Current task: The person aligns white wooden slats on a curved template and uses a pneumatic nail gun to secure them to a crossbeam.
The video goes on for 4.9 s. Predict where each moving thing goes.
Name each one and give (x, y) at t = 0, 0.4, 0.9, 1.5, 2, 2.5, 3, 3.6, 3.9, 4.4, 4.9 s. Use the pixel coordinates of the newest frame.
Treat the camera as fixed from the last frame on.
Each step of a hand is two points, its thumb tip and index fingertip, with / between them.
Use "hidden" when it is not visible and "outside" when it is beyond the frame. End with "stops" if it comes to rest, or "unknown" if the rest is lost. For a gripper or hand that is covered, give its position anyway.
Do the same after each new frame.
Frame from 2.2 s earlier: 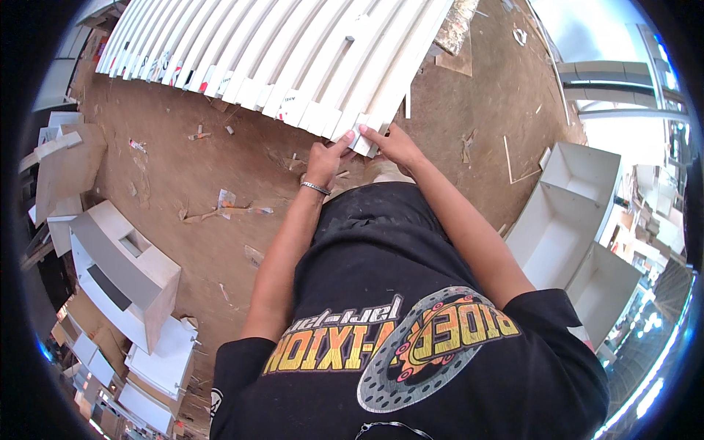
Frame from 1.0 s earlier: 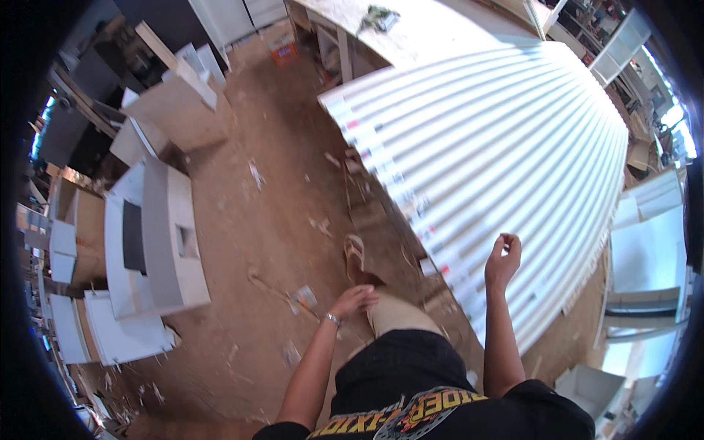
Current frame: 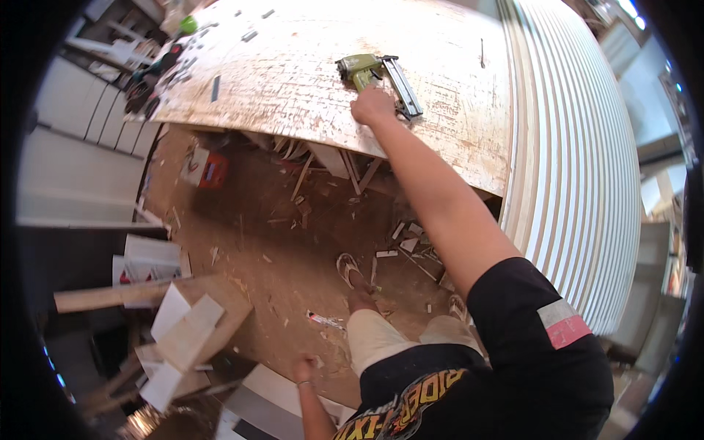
green pneumatic nail gun: (376, 82) (369, 137) (529, 415) (551, 436) (582, 407) (580, 402) (609, 372) (624, 342) stops
left hand: (304, 358)/(310, 362) (244, 267)/(248, 271) (514, 190)/(507, 190) (605, 330)/(600, 330) (622, 309)/(632, 293) (615, 306)/(624, 294) (612, 311)/(627, 296) stops
right hand: (353, 106)/(364, 100) (362, 172)/(369, 170) (508, 432)/(506, 422) (543, 436)/(539, 433) (575, 411)/(573, 407) (576, 403)/(570, 403) (600, 381)/(603, 370) (614, 352)/(611, 352) (612, 353)/(611, 350) (615, 351)/(612, 352) (617, 348)/(613, 349)

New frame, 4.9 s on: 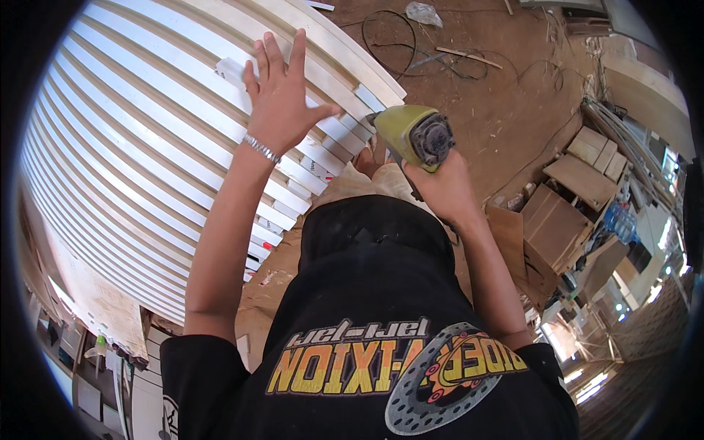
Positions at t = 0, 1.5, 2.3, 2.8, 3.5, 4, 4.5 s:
green pneumatic nail gun: (414, 139) (382, 172) (365, 201) (366, 200) (357, 218) (350, 217) (345, 215)
left hand: (333, 104)/(305, 32) (324, 112)/(295, 49) (301, 131)/(286, 60) unknown
right hand: (406, 169)/(414, 159) (383, 197)/(391, 175) (373, 224)/(377, 197) (374, 223)/(377, 195) (371, 243)/(369, 202) (361, 242)/(363, 208) (354, 241)/(354, 199)

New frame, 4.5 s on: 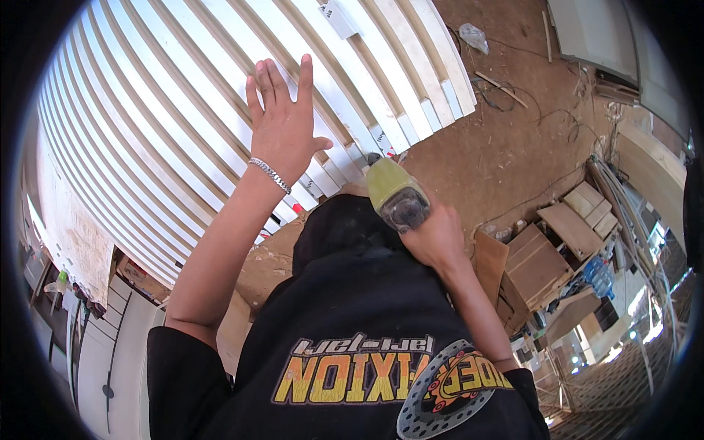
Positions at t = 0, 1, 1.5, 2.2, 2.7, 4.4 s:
green pneumatic nail gun: (396, 196) (373, 206) (365, 230) (357, 202) (348, 236) (436, 294)
left hand: (326, 134)/(311, 56) (320, 135)/(304, 62) (293, 142)/(279, 70) (301, 139)/(278, 71) (276, 149)/(250, 79) (327, 249)/(354, 240)
right hand: (400, 223)/(408, 182) (383, 231)/(389, 195) (372, 248)/(374, 211) (354, 228)/(362, 206) (341, 257)/(352, 232) (457, 304)/(435, 277)

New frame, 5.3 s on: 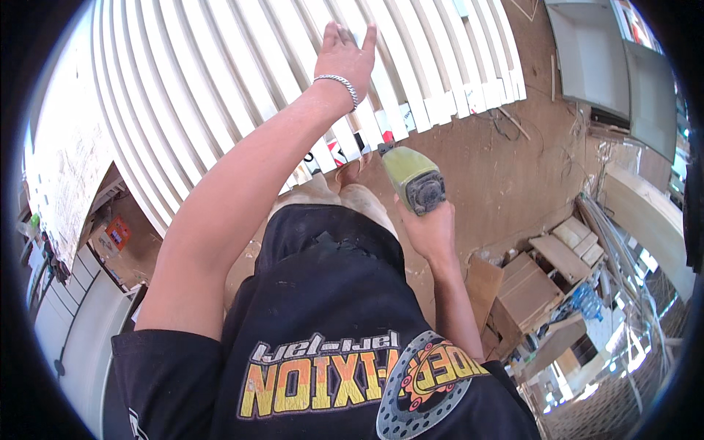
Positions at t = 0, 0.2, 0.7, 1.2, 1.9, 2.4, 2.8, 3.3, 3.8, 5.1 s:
green pneumatic nail gun: (414, 180) (406, 176) (407, 157) (386, 181) (378, 169) (355, 202) (350, 188) (339, 214) (328, 202) (291, 208)
left hand: (347, 80)/(371, 24) (347, 82)/(369, 25) (345, 91)/(361, 27) (319, 85)/(345, 37) (305, 104)/(320, 40) (298, 88)/(316, 42) (301, 100)/(317, 48) (274, 115)/(279, 50) (277, 116)/(282, 50) (257, 135)/(252, 64)
right hand: (397, 198)/(408, 195) (394, 194)/(405, 191) (391, 176)/(405, 177) (375, 204)/(388, 199) (365, 194)/(382, 186) (351, 222)/(365, 207) (343, 209)/(360, 200) (337, 239)/(350, 200) (331, 232)/(343, 201) (296, 227)/(309, 198)

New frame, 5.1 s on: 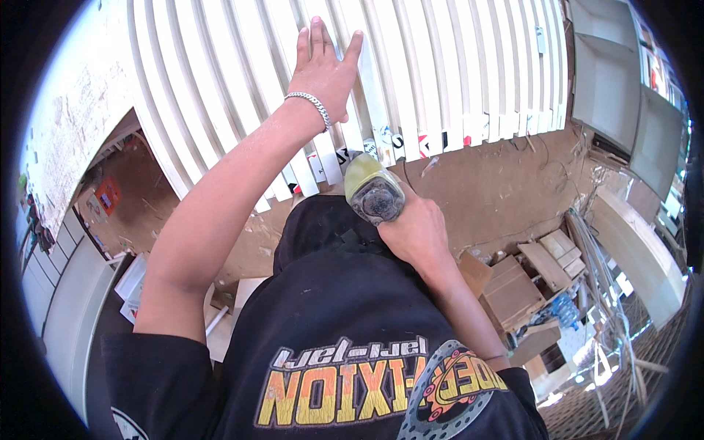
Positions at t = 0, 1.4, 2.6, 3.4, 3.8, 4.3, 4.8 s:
green pneumatic nail gun: (374, 190) (362, 197) (443, 245) (357, 249) (337, 212) (339, 198) (379, 239)
left hand: (338, 106)/(359, 31) (328, 85)/(336, 31) (348, 270)/(365, 230) (293, 105)/(281, 43) (295, 106)/(291, 42) (297, 105)/(291, 41) (274, 100)/(297, 96)
right hand: (381, 212)/(393, 183) (347, 218)/(362, 206) (489, 231)/(459, 220) (334, 252)/(347, 243) (322, 233)/(340, 227) (321, 217)/(337, 211) (358, 243)/(367, 236)

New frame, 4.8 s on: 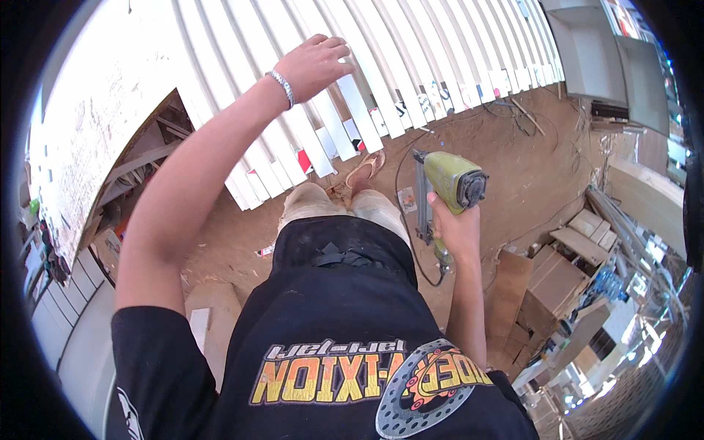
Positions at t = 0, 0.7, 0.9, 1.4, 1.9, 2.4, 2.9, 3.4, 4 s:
green pneumatic nail gun: (449, 189) (414, 192) (390, 175) (383, 172) (383, 168) (382, 156) (364, 185) (352, 175) (341, 186)
left hand: (328, 68)/(349, 64) (299, 74)/(290, 19) (301, 81)/(290, 27) (301, 68)/(292, 22) (297, 53)/(292, 22) (300, 67)/(287, 22) (292, 93)/(292, 26) (298, 85)/(293, 25) (270, 114)/(266, 49)
right hand: (430, 195)/(434, 194) (400, 207)/(410, 196) (377, 198)/(390, 195) (368, 194)/(384, 190) (366, 191)/(382, 186) (365, 177)/(381, 174) (349, 205)/(364, 196) (339, 200)/(358, 191) (324, 214)/(341, 202)

